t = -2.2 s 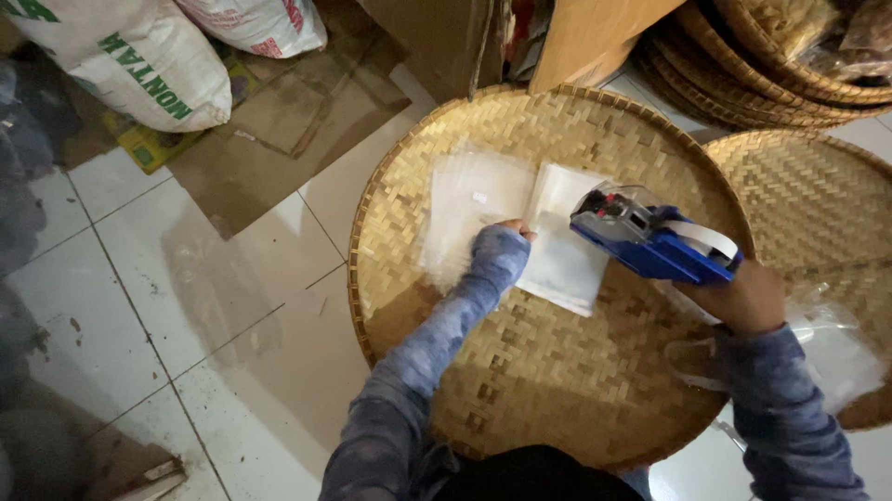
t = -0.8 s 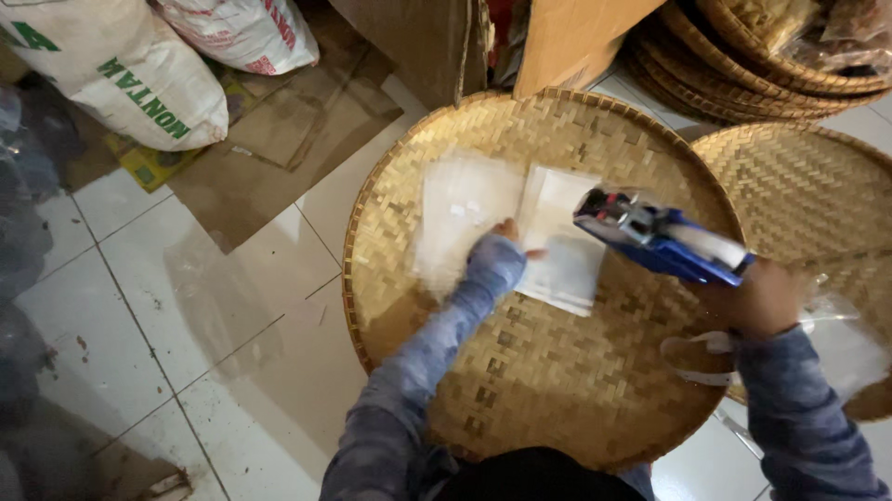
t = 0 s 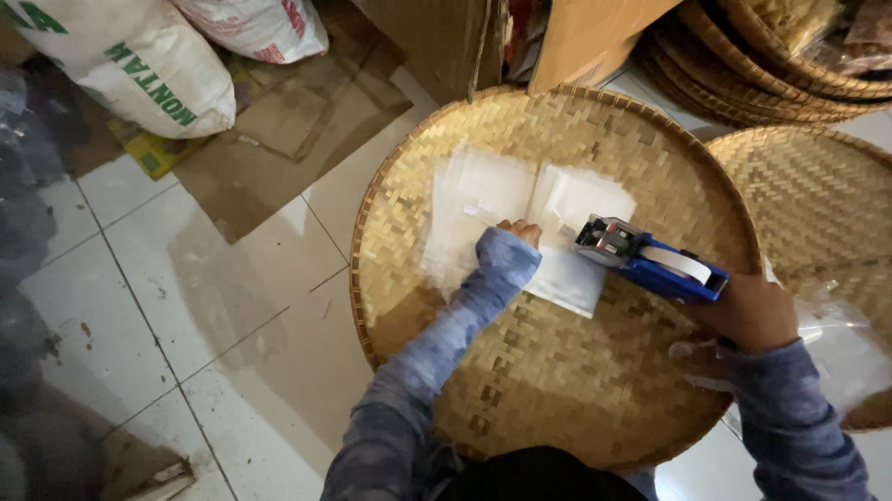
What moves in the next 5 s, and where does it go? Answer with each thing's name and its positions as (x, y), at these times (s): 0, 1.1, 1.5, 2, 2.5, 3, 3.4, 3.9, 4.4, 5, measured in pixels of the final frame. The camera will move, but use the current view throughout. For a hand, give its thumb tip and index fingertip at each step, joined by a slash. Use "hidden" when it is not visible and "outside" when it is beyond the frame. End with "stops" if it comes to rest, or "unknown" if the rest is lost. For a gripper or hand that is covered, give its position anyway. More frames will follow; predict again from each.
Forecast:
blue price label gun: (649, 260) (654, 262) (681, 262) (645, 251) (643, 259) (652, 270) (641, 261) stops
single clear plastic bag: (573, 239) (575, 240) (485, 226) (478, 216) hidden hidden hidden hidden hidden hidden
left hand: (536, 236)/(532, 240) (546, 244)/(534, 248) (468, 199)/(452, 191) (551, 253)/(525, 240) (541, 242)/(525, 246) (539, 242)/(522, 245) (539, 241)/(522, 243) (539, 238)/(526, 247) (524, 244)/(518, 246) (551, 249)/(539, 251)
right hand: (685, 302)/(710, 288) (682, 305)/(710, 291) (708, 313)/(734, 283) (680, 293)/(701, 279) (665, 307)/(700, 292) (675, 320)/(701, 305) (664, 307)/(698, 303) (667, 309)/(694, 306) (666, 310)/(695, 301) (674, 308)/(700, 306)

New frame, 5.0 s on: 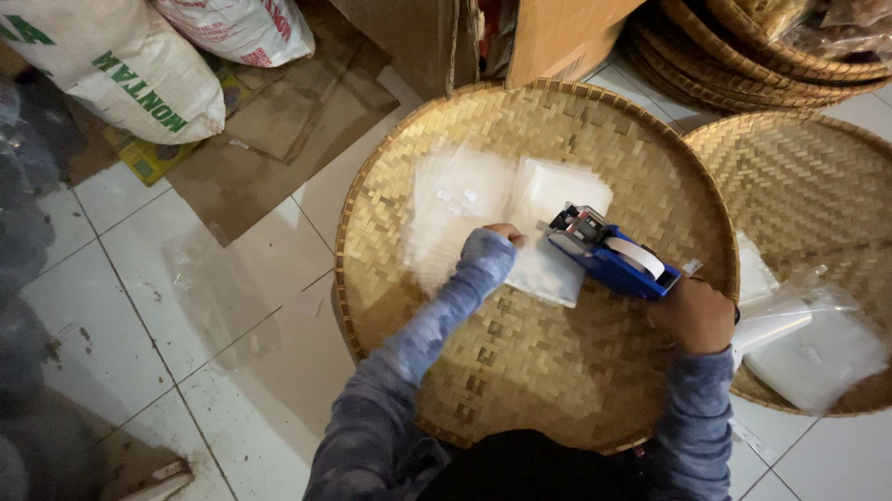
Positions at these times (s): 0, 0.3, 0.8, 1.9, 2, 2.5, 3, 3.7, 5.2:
blue price label gun: (612, 253) (609, 256) (609, 256) (594, 234) (591, 236) (636, 262) (632, 265) (627, 257) (602, 221)
single clear plastic bag: (553, 230) (520, 202) (464, 208) (457, 208) hidden hidden hidden hidden hidden
single clear plastic bag: hidden hidden hidden (551, 230) (549, 231) (529, 209) (458, 218) (455, 213) hidden
left hand: (526, 240)/(516, 243) (484, 203)/(479, 206) (488, 200)/(480, 188) (517, 232)/(509, 234) (514, 234)/(506, 237) (491, 214)/(483, 212) (407, 219)/(402, 197) (520, 252)/(501, 251) (510, 246)/(501, 204)
right hand: (644, 294)/(670, 291) (644, 301)/(673, 300) (633, 301)/(662, 288) (632, 270)/(649, 253) (626, 273)/(640, 255) (675, 306)/(701, 297) (674, 307)/(701, 301) (656, 293)/(674, 273) (636, 252)/(644, 244)

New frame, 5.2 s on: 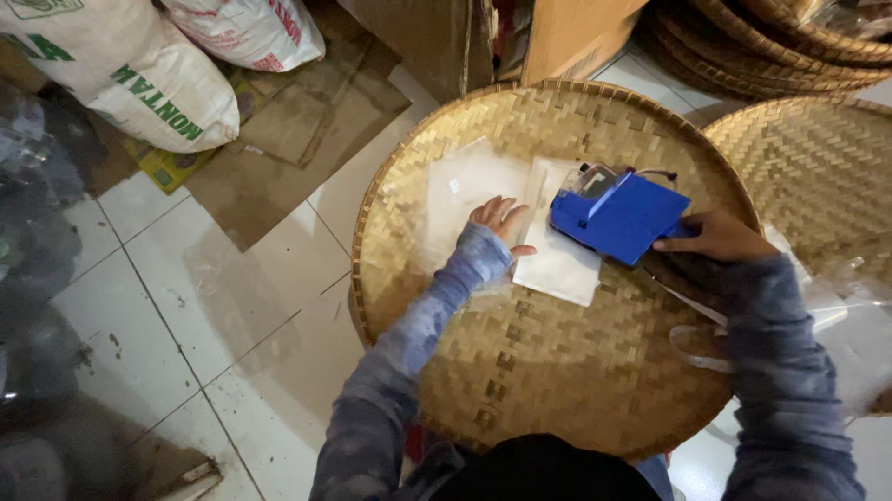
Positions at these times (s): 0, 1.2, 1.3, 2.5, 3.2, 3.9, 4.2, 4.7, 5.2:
stack of labelled clear plastic bags: (470, 209) (468, 223) (471, 223) (475, 223) (475, 219) (476, 218) (469, 176) (498, 185) (434, 151)
left hand: (531, 246)/(520, 204) (433, 211)/(411, 224) (441, 204)/(419, 221) (445, 211)/(426, 219) (455, 209)/(440, 193) (451, 213)/(440, 204) (433, 187)/(426, 170) (493, 181)/(489, 174) (449, 187)/(450, 185)
right hand: (662, 249)/(670, 240) (517, 237)/(495, 220) (527, 218)/(499, 201) (496, 293)/(491, 243) (491, 285)/(489, 239) (496, 278)/(488, 237) (511, 223)/(516, 177) (530, 212)/(529, 208) (592, 182)/(555, 180)

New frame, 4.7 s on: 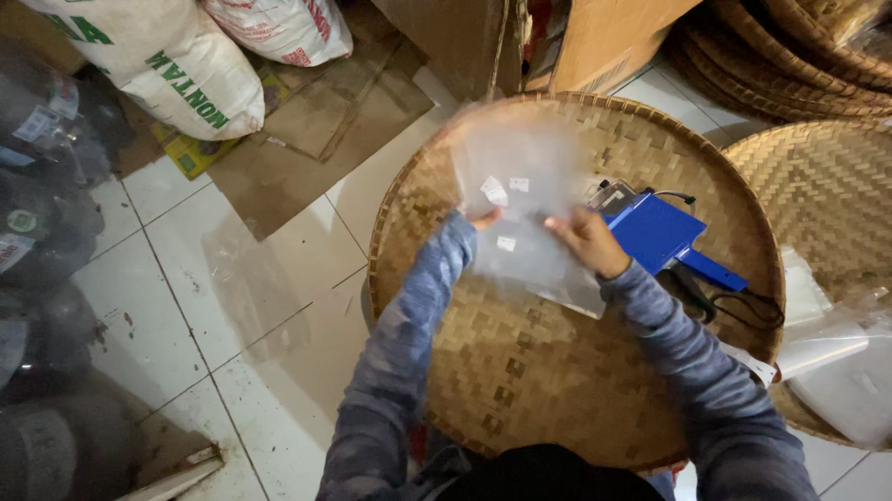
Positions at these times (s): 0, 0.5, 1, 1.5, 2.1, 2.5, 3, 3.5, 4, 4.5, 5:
stack of labelled clear plastic bags: (519, 195) (458, 158) (499, 203) (493, 168) (468, 162) (461, 162) (484, 184) (494, 182) (489, 194) stops
left hand: (513, 191)/(510, 184) (470, 194)/(470, 192) (472, 213)/(466, 206) (511, 225)/(488, 197) (495, 206)/(482, 191) (480, 202)/(475, 194) (452, 195)/(436, 181) (454, 195)/(449, 189) (467, 195)/(429, 176) (459, 201)/(447, 170) (455, 193)/(447, 170)
right hand: (549, 224)/(548, 219) (613, 197)/(576, 193) (550, 228)/(513, 210) (527, 237)/(519, 206) (551, 178)/(565, 148) (521, 199)/(558, 155) (535, 210)/(534, 186) (536, 201)/(539, 193) (516, 215)/(537, 193) (520, 213)/(537, 198) (520, 213)/(544, 203)

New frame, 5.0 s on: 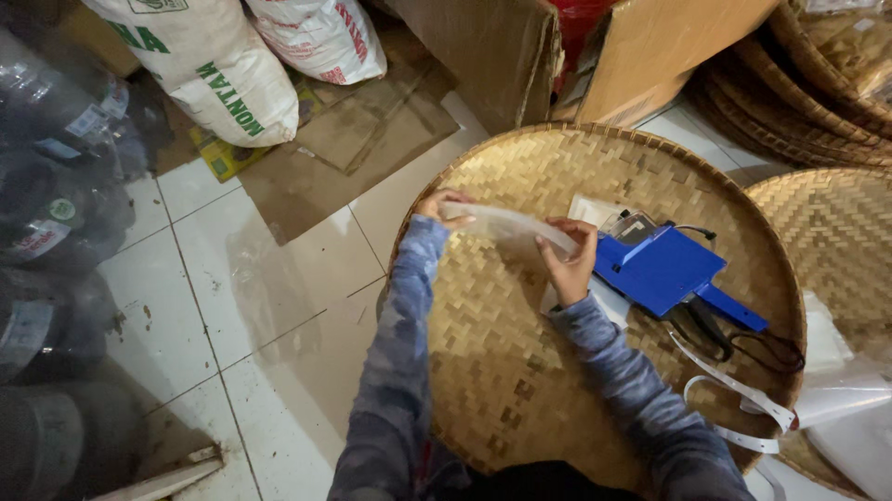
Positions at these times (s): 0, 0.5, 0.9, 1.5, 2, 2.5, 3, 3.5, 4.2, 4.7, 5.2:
stack of labelled clear plastic bags: (509, 224) (506, 221) (508, 233) (512, 222) (519, 213) (527, 211) (521, 210) (516, 195) (733, 335) (887, 434) (879, 428)
left hand: (477, 218)/(471, 195) (475, 203)/(461, 182) (469, 189)/(455, 193) (480, 203)/(457, 178) (498, 221)/(476, 208) (493, 223)/(470, 218) (490, 216)/(465, 219) (467, 190)/(457, 181) (507, 249)/(503, 239) (509, 251)/(505, 239) (514, 252)/(508, 244)
right hand: (541, 242)/(566, 234) (540, 238)/(564, 227) (550, 236)/(555, 234) (541, 245)/(571, 231) (553, 247)/(570, 229) (557, 252)/(575, 231) (559, 249)/(574, 228) (564, 228)/(571, 197) outside (843, 428)/(865, 439) outside

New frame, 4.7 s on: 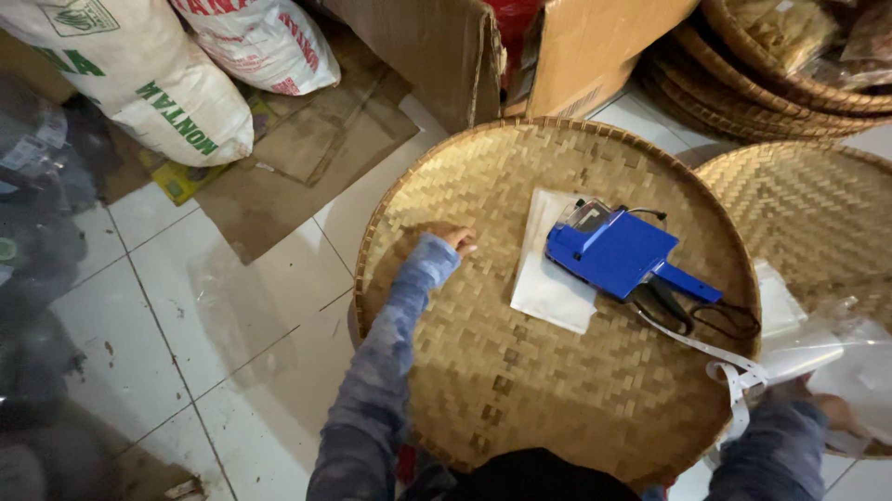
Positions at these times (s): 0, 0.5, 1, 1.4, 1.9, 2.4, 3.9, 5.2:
blue price label gun: (617, 252) (617, 252) (617, 252) (615, 254) (693, 207) (650, 248) (634, 264) (612, 260)
single clear plastic bag: hidden hidden hidden hidden hidden (564, 260) (504, 212) (484, 224)
left hand: (476, 247)/(471, 236) (480, 248)/(474, 241) (537, 268)/(518, 247) (556, 286)/(511, 242) (540, 262)/(515, 253) (527, 246)/(517, 255) (476, 215)/(470, 215) (523, 249)/(516, 256)
right hand: (804, 386)/(824, 394) (863, 358)/(880, 356) (654, 308)/(676, 281) (641, 294)/(658, 260) (671, 261)/(700, 242) (680, 286)/(688, 274) (674, 302)/(693, 282) (652, 300)/(671, 278)

